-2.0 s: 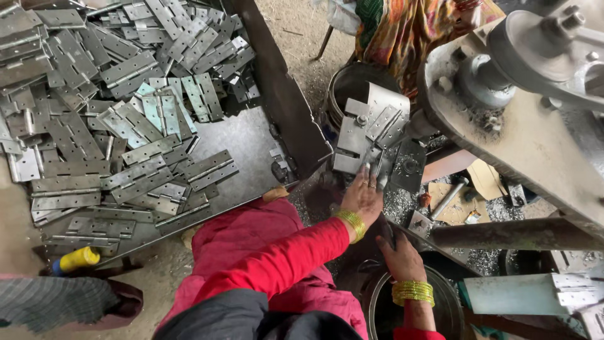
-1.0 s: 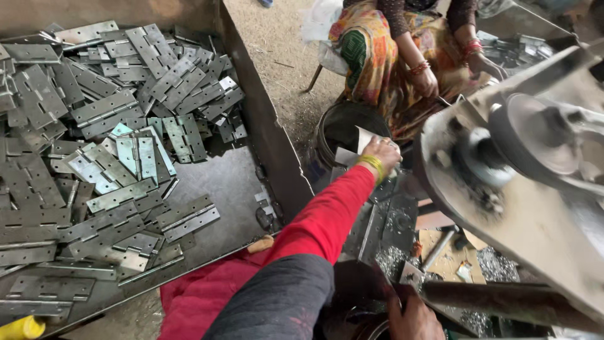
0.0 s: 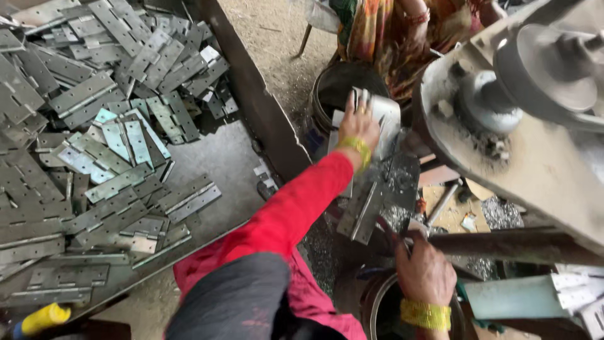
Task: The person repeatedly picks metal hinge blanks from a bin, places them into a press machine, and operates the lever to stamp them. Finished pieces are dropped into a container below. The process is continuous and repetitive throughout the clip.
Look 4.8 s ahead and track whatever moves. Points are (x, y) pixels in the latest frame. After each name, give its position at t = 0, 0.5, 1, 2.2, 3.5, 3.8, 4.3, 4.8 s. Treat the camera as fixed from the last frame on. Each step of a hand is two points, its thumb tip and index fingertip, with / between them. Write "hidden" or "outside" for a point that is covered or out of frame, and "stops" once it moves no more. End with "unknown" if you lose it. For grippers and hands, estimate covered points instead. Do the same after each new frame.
metal press lever: (390, 232) (379, 218) (379, 211) (382, 225) (365, 246) (374, 233) (372, 234) (390, 233)
steel hinge: (191, 199) (191, 199) (188, 189) (367, 170) (370, 139) (376, 138) (376, 127) (407, 166)
left hand: (370, 134)/(371, 119) (353, 219)/(356, 197) (196, 193)/(178, 170) (364, 194)/(360, 180) (346, 138)/(357, 138) (344, 124)/(353, 129) (360, 146)/(356, 150) (390, 178)/(393, 170)
right hand: (397, 240)/(409, 239) (388, 230)/(402, 233) (388, 222)/(408, 222) (379, 231)/(389, 220) (364, 255)/(374, 256) (373, 247)/(386, 244) (368, 248)/(382, 248) (402, 222)/(434, 210)

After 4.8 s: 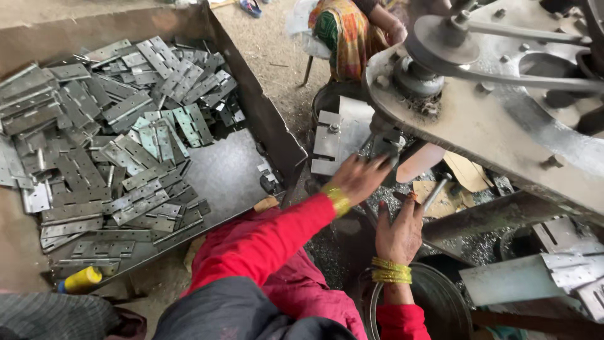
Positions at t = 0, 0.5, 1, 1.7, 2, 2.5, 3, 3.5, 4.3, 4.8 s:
metal press lever: (374, 217) (371, 215) (361, 248) (370, 233) (365, 246) (363, 250) (379, 230) (368, 214) (370, 222) (365, 233)
steel hinge: (382, 156) (355, 171) (351, 159) (353, 144) (356, 138) (361, 131) (350, 135) hidden hidden hidden
steel hinge: (139, 201) (139, 201) (139, 201) (139, 201) (139, 201) (139, 201) (139, 201) (143, 209) (349, 170) (347, 160)
left hand: (377, 175)/(379, 169) (352, 198)/(347, 186) (349, 171)/(345, 149) (338, 151)/(341, 142) (336, 136)/(343, 131) (345, 137)/(356, 133) (352, 161)/(356, 147) (169, 207)/(143, 191) (348, 168)/(351, 151) (353, 178)/(349, 165)
right hand: (383, 204)/(411, 193) (375, 208)/(391, 203) (354, 255)/(366, 254) (366, 247)/(380, 249) (359, 257)/(370, 257) (353, 258)/(363, 262) (390, 211)/(396, 205) (373, 203)/(379, 201) (380, 217)/(390, 215) (363, 242)/(380, 236)

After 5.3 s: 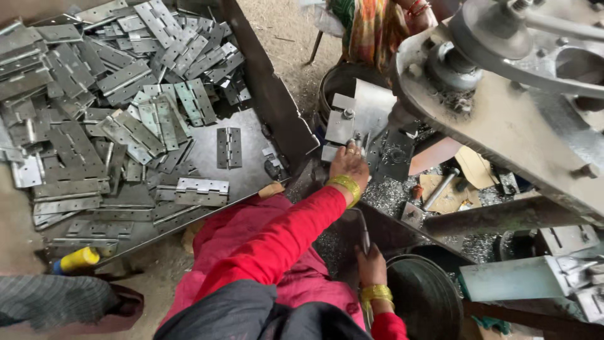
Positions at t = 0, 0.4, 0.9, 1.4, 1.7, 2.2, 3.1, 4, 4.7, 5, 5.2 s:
metal press lever: (364, 236) (369, 226) (368, 230) (370, 233) (364, 241) (378, 215) (379, 213) (370, 222) (363, 233) (369, 221) (367, 231)
steel hinge: (361, 145) (360, 137) (361, 126) (370, 123) (375, 116) (362, 159) (366, 155) (357, 145) (359, 135) (362, 125) (366, 123)
left hand: (360, 169)/(357, 153) (356, 161)/(354, 155) (356, 152)/(354, 146) (362, 147)/(357, 147) (363, 139)/(362, 131) (354, 190)/(353, 157) (362, 182)/(356, 173) (362, 166)/(355, 144) (345, 141)/(352, 123) (348, 122)/(352, 121) (358, 139)/(360, 133)
right hand: (361, 241)/(371, 242) (363, 240)/(375, 246) (366, 239)/(375, 244) (362, 242)/(373, 243) (360, 245)/(375, 242) (388, 208)/(422, 192) (387, 208)/(404, 204) (366, 235)/(378, 239) (360, 239)/(371, 242) (364, 237)/(377, 235) (359, 243)/(372, 243)

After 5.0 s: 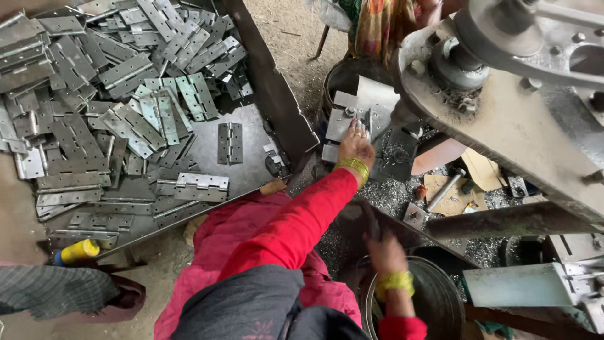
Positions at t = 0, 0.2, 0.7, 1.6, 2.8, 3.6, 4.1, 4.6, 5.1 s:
metal press lever: (371, 222) (369, 231) (368, 236) (400, 214) (377, 221) (363, 236) (368, 232) stops
steel hinge: (366, 124) (370, 121) (377, 115) hidden hidden hidden hidden hidden hidden
steel hinge: (229, 144) (229, 144) (229, 144) (226, 137) (364, 149) (360, 134) (364, 124) (368, 122) (373, 112)
left hand: (352, 121)/(356, 119) (361, 138)/(364, 132) (361, 147)/(359, 151) (240, 138)/(233, 121) (367, 180)/(370, 165) (347, 139)/(351, 138) (346, 131)/(355, 134) (344, 117)/(356, 120) (360, 132)/(355, 118)
right hand: (365, 237)/(379, 236) (360, 244)/(374, 244) (358, 246)/(370, 248) (428, 214)/(427, 211) (379, 237)/(388, 224) (361, 242)/(372, 247) (366, 241)/(377, 245) (363, 242)/(373, 244) (362, 238)/(376, 241)

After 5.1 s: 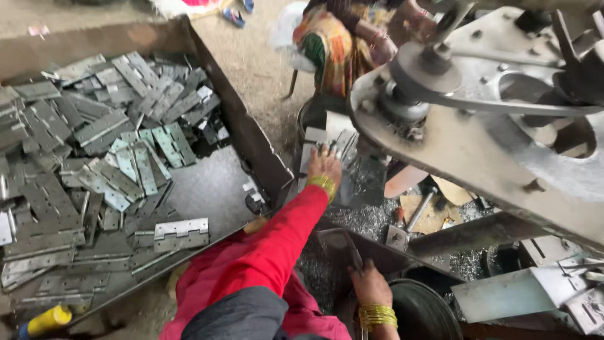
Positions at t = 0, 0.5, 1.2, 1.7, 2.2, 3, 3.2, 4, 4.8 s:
metal press lever: (355, 256) (363, 246) (351, 264) (352, 259) (355, 255) (352, 261) (358, 246) (352, 264) (377, 259)
steel hinge: (343, 144) (369, 171) (337, 178) (341, 180) (340, 176) (335, 165) (338, 158) (346, 145) (338, 143)
steel hinge: (181, 235) (181, 235) (181, 235) (181, 235) (181, 235) (181, 235) (181, 235) (181, 235) (207, 227)
left hand: (335, 163)/(328, 151) (356, 194)/(367, 180) (336, 190)/(333, 177) (334, 192)/(333, 181) (330, 186)/(326, 179) (321, 167)/(330, 166) (324, 165)/(336, 161) (344, 168)/(341, 170) (215, 222)/(218, 210)
right hand: (349, 268)/(364, 268) (375, 232)/(402, 221) (345, 269)/(357, 270) (348, 267)/(358, 268) (349, 265)/(359, 270) (346, 283)/(342, 271) (358, 261)/(372, 265) (343, 273)/(354, 275) (332, 244)/(338, 236)

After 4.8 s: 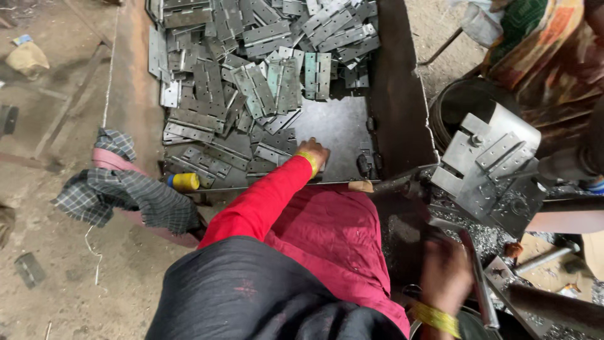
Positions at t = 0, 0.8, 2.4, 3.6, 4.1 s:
metal press lever: (479, 288) (476, 234) (428, 269) (447, 258) (465, 255)
steel hinge: (307, 165) (482, 194) (476, 185) (489, 147) (495, 160)
left hand: (317, 165)/(323, 155) (456, 210)/(461, 204) (450, 183)/(455, 185) (474, 173)/(462, 172) (455, 182)/(447, 184)
right hand: (432, 245)/(441, 241) (479, 231)/(523, 221) (427, 272)/(439, 278) (438, 274)/(448, 283) (476, 261)/(509, 261)

